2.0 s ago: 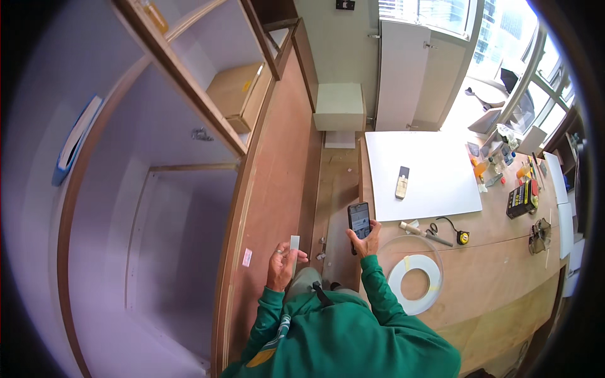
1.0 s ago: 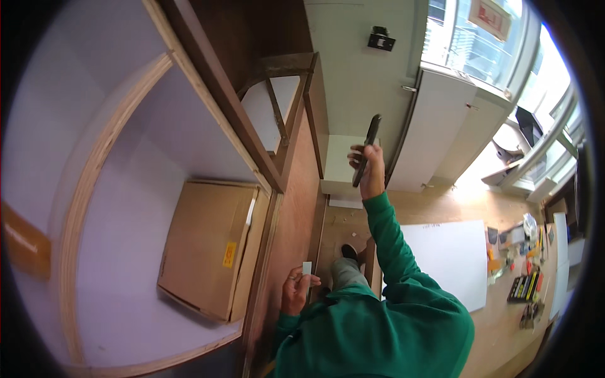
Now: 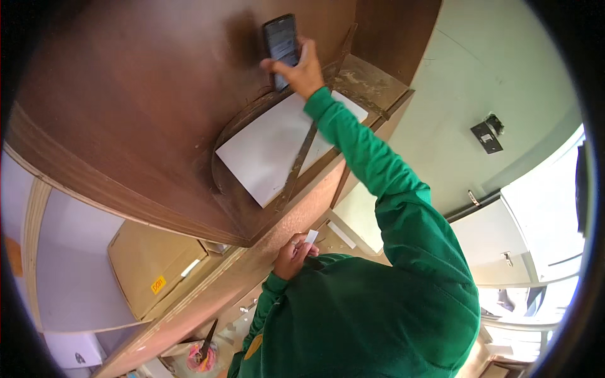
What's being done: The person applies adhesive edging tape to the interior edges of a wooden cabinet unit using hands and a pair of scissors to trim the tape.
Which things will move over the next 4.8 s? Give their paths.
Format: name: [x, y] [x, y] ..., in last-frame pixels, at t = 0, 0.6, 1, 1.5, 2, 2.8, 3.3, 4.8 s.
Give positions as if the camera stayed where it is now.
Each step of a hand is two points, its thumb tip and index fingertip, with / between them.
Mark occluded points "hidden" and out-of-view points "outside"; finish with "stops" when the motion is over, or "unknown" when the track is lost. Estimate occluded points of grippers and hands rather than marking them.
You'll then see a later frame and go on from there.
black smartphone: [282, 49] [322, 49] [333, 50] [331, 53] [328, 56] [328, 56] [328, 56] hidden
white edging tape strip: [310, 239] [310, 236] [316, 233] [322, 233] [385, 242] [441, 336] outside [184, 360]
left hand: [308, 243]/[313, 238] [305, 241]/[310, 239] [310, 238]/[315, 237] [329, 224]/[334, 221] [395, 234]/[397, 233] [445, 340]/[442, 342] [412, 365]/[406, 362] [175, 372]/[168, 366]
right hand: [267, 64]/[301, 40] [309, 59]/[338, 43] [319, 54]/[344, 37] [374, 181]/[375, 172] [403, 234]/[399, 228] [442, 344]/[445, 343] outside [237, 331]/[236, 334]

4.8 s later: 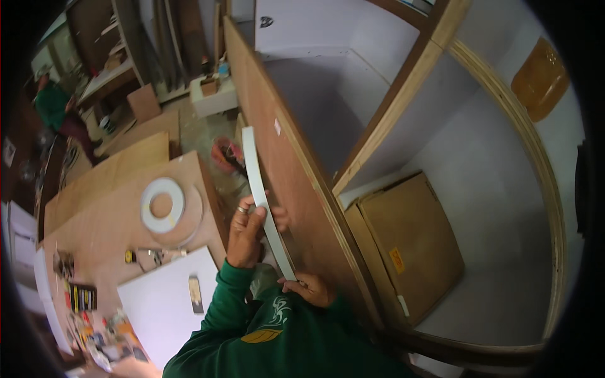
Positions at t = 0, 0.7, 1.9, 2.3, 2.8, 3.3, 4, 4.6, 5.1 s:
white edging tape strip: [264, 210] [332, 126] [381, 169] [377, 175] [379, 171] [384, 172] [364, 185] [347, 200] [389, 169]
left hand: [258, 205]/[264, 191] [355, 73]/[359, 73] [432, 146]/[434, 145] [431, 152]/[432, 150] stops
right hand: [287, 284]/[281, 276] [300, 171]/[307, 160] [330, 174]/[347, 181] [331, 173]/[344, 175] [337, 165]/[345, 166] [340, 166]/[347, 166] [341, 168]/[349, 165] [341, 173]/[349, 168] [341, 174]/[349, 171]

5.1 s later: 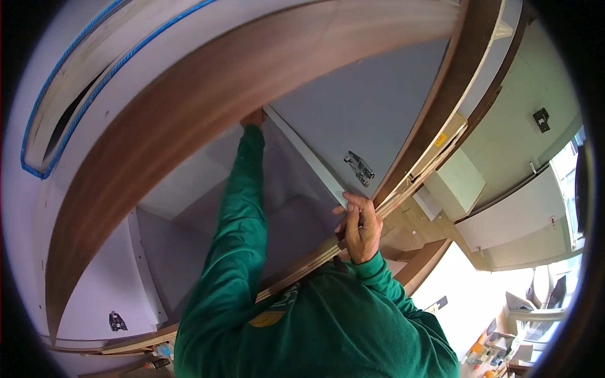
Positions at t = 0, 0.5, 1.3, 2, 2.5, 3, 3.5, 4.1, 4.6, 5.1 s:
left hand: [260, 100]/[259, 103] [268, 104]/[263, 107] [276, 115]/[271, 117] [288, 131]/[283, 130] [295, 139]/[287, 136] [294, 142]/[286, 137] [292, 142]/[283, 138] [299, 152]/[301, 148] [310, 164]/[312, 162] [313, 167]/[314, 164]
right hand: [353, 205]/[346, 197] [352, 207]/[347, 197] [346, 211]/[345, 204] [347, 211]/[347, 201] [350, 212]/[355, 209] [354, 218]/[355, 212] [349, 213]/[348, 210] [333, 203]/[337, 200] [352, 215]/[354, 211] [358, 220]/[360, 212]

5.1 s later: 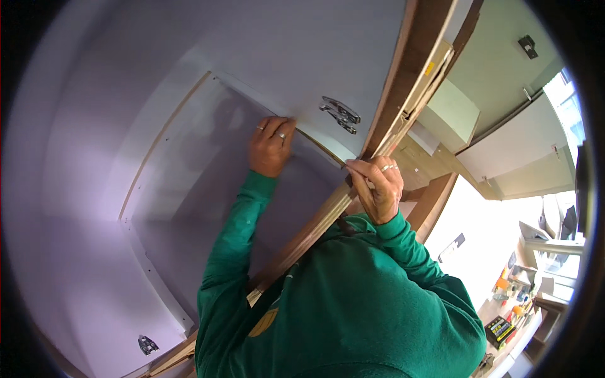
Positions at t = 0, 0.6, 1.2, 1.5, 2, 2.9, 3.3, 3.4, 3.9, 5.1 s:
left hand: [291, 124]/[292, 121] [288, 126]/[291, 122] [288, 129]/[291, 123] [290, 128]/[294, 120] [291, 129]/[294, 124] [316, 150]/[324, 145] [320, 153]/[325, 143] [321, 156]/[326, 143] [323, 162]/[334, 149] [261, 120]/[268, 103]
right hand: [355, 172]/[355, 162] [355, 169]/[350, 160] [357, 168]/[349, 163] [358, 170]/[350, 164] [357, 176]/[349, 165] [357, 175]/[351, 166] [356, 174]/[351, 167] [355, 174]/[351, 168] [382, 167]/[377, 158] [382, 162]/[380, 156]

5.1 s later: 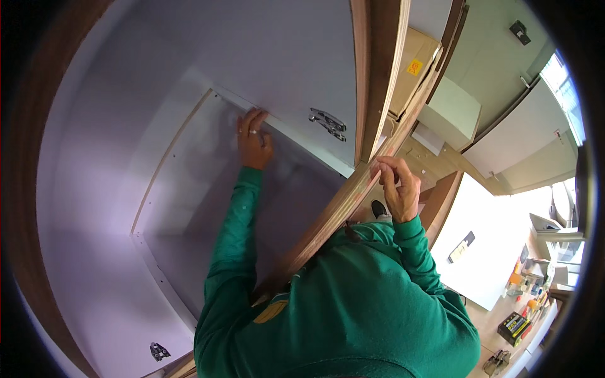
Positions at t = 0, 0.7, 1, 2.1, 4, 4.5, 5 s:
white edging tape strip: [280, 127] [283, 126] [285, 126] [274, 131] [278, 166] [300, 155] [290, 136]
flat metal file with pale handle: hidden hidden hidden hidden [440, 294] [440, 294] [461, 295]
left hand: [266, 132]/[271, 115] [243, 104]/[245, 108] [247, 100]/[246, 105] [218, 85]/[216, 93] [258, 147]/[262, 144] [306, 149]/[299, 137] [329, 155]/[314, 140]
right hand: [383, 166]/[380, 161] [381, 159]/[379, 157] [382, 149]/[381, 149] [433, 184]/[432, 182] [432, 298]/[435, 301] [441, 294]/[439, 297] [466, 294]/[463, 294]

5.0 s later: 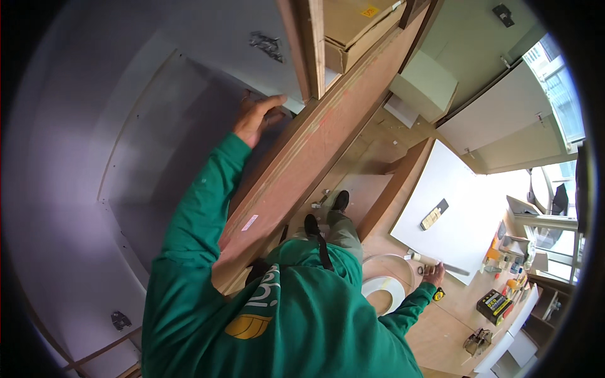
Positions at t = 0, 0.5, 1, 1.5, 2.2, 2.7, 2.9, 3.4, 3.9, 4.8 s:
white edging tape strip: [246, 83] [245, 67] [250, 58] [251, 53] [250, 55] [239, 53] [237, 48] [261, 46] [260, 53] [260, 53]
flat metal file with pale handle: [438, 265] [454, 163] [289, 30] [241, 32] [199, 13] [182, 27] [176, 26] [185, 11] [188, 9] [303, 26]
left hand: [282, 97]/[270, 87] [273, 82]/[272, 86] [265, 78]/[273, 83] [273, 81]/[272, 77] [286, 88]/[267, 79] [287, 91]/[266, 79] [290, 88]/[267, 73] [307, 97]/[306, 99] [292, 96]/[278, 77] [280, 95]/[265, 80]
right hand: [443, 265]/[440, 265] [447, 127]/[437, 112] [251, 75]/[269, 61] [225, 64]/[236, 56] [180, 40]/[196, 29] [163, 32]/[173, 22] [157, 24]/[163, 14] [173, 18]/[184, 11] [171, 31]/[183, 21] [265, 67]/[280, 57]

